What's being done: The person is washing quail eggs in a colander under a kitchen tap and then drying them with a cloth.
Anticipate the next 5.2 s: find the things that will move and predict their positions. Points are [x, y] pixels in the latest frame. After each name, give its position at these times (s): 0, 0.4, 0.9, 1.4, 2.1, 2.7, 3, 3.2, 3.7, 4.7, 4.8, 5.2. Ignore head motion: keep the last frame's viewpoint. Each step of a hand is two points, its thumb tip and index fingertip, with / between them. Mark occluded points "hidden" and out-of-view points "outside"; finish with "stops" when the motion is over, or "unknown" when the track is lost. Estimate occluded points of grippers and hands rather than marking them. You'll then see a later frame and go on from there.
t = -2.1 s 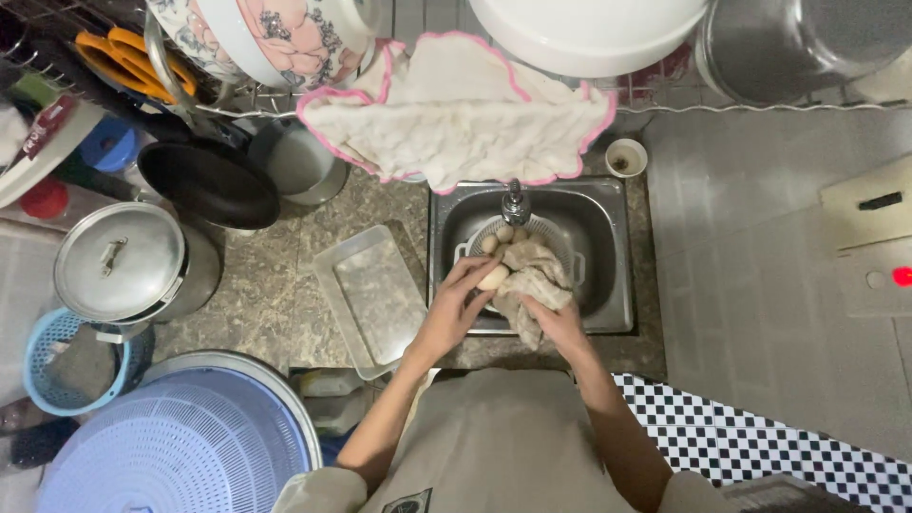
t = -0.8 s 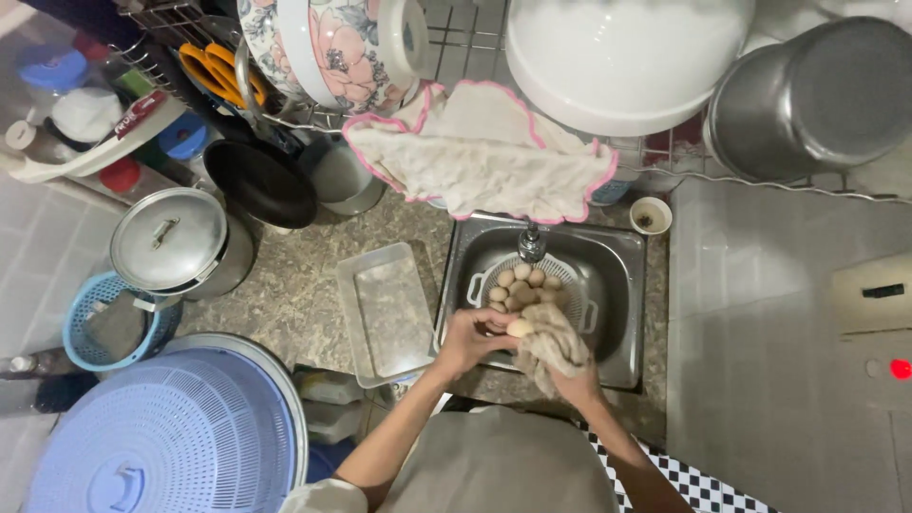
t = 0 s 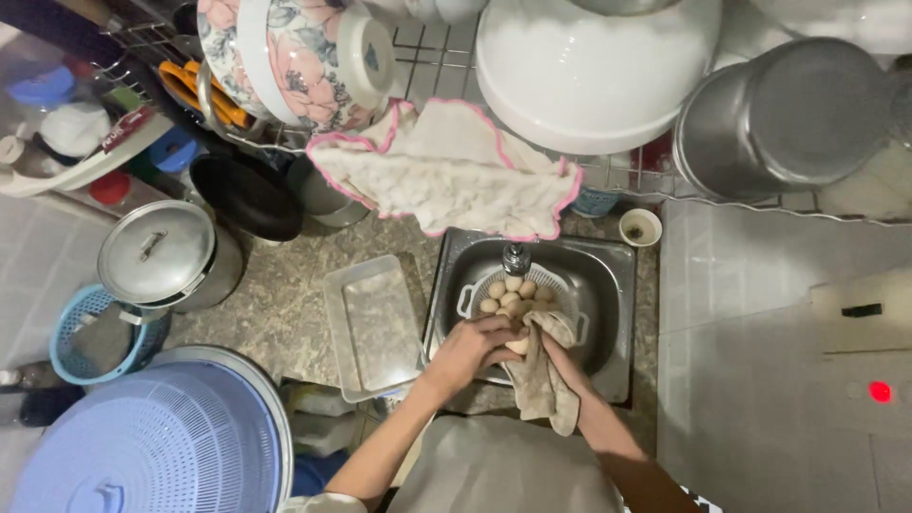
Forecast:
beige drying cloth: [544, 363] [531, 345] [539, 356] [550, 339] [544, 340] [541, 342] [555, 336] [548, 340] [548, 339] [555, 355] [555, 360] [556, 346]
small pale brown egg: [517, 343] [501, 330] [515, 333] [523, 322] [517, 328] [513, 333] [523, 335] [521, 330] [522, 336] [525, 350] [527, 355] [523, 348]
left hand: [517, 360]/[521, 332] [497, 339]/[499, 325] [520, 348]/[523, 323] [520, 330]/[521, 310] [522, 353]/[517, 320] [506, 346]/[513, 329] [514, 344]/[523, 322] [515, 347]/[520, 325] [520, 346]/[520, 317] [526, 369]/[526, 335] [525, 372]/[527, 340] [520, 364]/[526, 334]
right hand: [539, 329]/[522, 330] [523, 354]/[534, 328] [539, 330]/[533, 325] [542, 350]/[547, 332] [541, 336]/[538, 323] [534, 344]/[533, 327] [548, 341]/[543, 327] [540, 351]/[543, 330] [538, 348]/[542, 328] [543, 343]/[540, 333] [540, 345]/[535, 337] [538, 340]/[541, 324]

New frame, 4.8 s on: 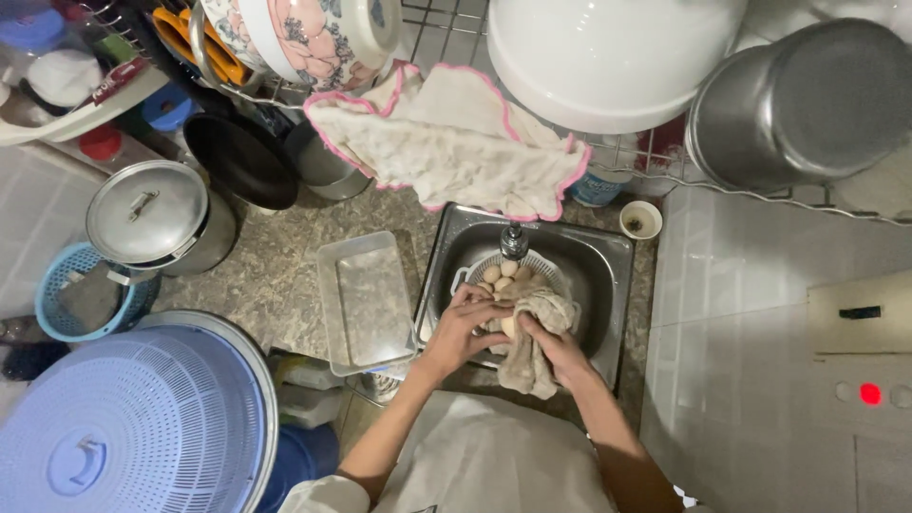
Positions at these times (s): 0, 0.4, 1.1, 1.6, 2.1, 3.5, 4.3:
beige drying cloth: [539, 335] [540, 320] [537, 322] [511, 320] [523, 334] [546, 335] [543, 306]
small pale brown egg: [510, 326] [507, 319] hidden hidden hidden [526, 314] [488, 296]
left hand: [507, 342]/[512, 309] [503, 334]/[511, 304] [506, 312]/[518, 314] [487, 308]/[499, 302] [493, 310]/[505, 301] [519, 328]/[526, 299] [484, 294]/[483, 275]
right hand: [525, 318]/[520, 311] [523, 313]/[528, 299] [528, 330]/[540, 309] [517, 322]/[522, 291] [527, 329]/[530, 305] [546, 305]/[525, 306] [542, 317]/[544, 299]

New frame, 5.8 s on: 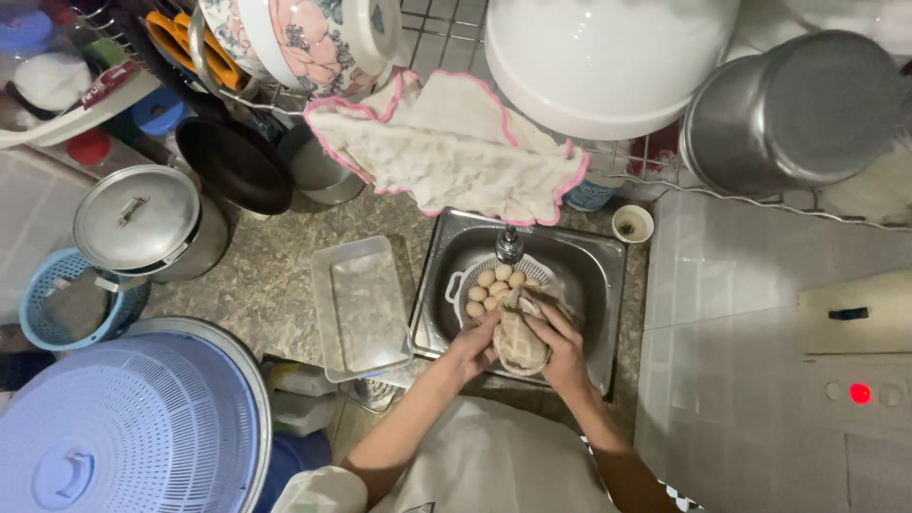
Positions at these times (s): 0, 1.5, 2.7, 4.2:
beige drying cloth: [522, 333] [573, 314] [408, 339] [615, 354]
small pale brown egg: hidden [485, 299] [375, 310] [330, 342]
left hand: [499, 307]/[512, 311] [465, 305]/[475, 297] [323, 311]/[328, 301] [513, 300]/[500, 272]
right hand: [525, 338]/[526, 309] [569, 306]/[574, 291] [407, 344]/[405, 325] [609, 358]/[615, 346]

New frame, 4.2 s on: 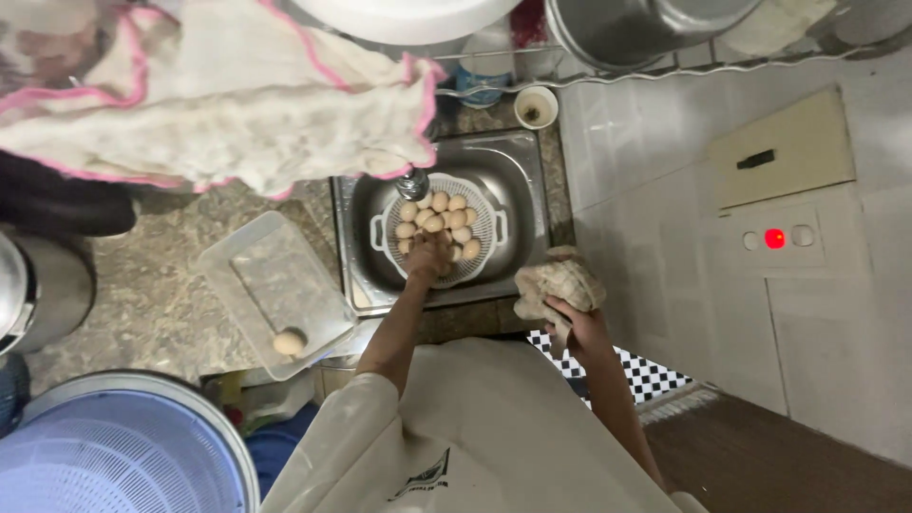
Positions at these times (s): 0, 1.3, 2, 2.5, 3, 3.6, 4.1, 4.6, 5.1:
beige drying cloth: [557, 292] [428, 288] [407, 299] [400, 281] [389, 279] [396, 284] [401, 277] [418, 295] [380, 307]
small pale brown egg: hidden hidden [389, 298] hidden hidden hidden hidden [383, 311] [371, 314]
left hand: [452, 257]/[431, 231] [417, 295]/[421, 277] [372, 321]/[369, 294] [365, 288]/[377, 268] [366, 274]/[379, 262] [374, 298]/[373, 274] [375, 278]/[388, 265] [366, 301]/[391, 304] [363, 304]/[382, 305]
right hand: [552, 300]/[556, 284] [440, 307]/[440, 266] [424, 275]/[410, 270] [405, 279]/[410, 257] [395, 298]/[408, 259] [403, 306]/[405, 272] [409, 292]/[423, 256] [417, 304]/[420, 279] [385, 332]/[393, 294]

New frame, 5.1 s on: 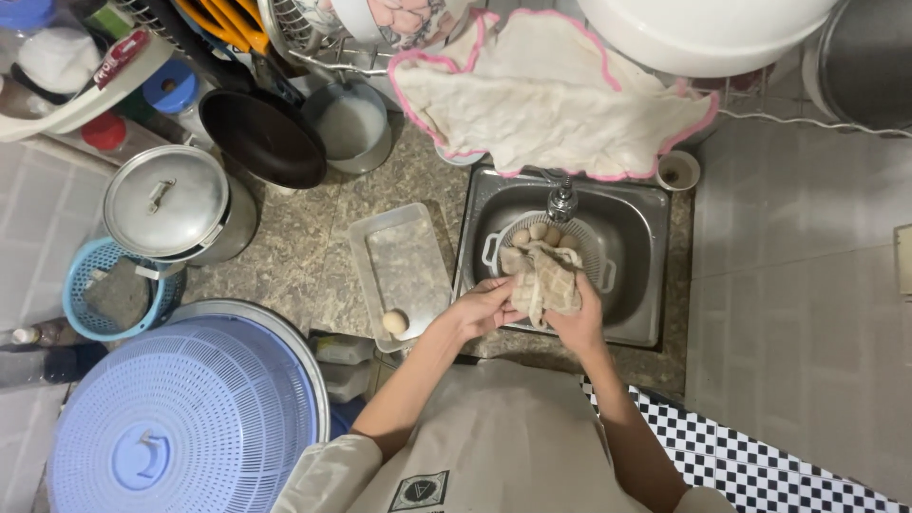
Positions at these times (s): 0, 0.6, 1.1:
beige drying cloth: [542, 279] [576, 273] [545, 266]
left hand: [518, 276]/[532, 282] [545, 290]/[539, 252] [529, 285]/[515, 252]
right hand: [539, 303]/[558, 270] [564, 282]/[572, 262] [536, 279]/[550, 246]

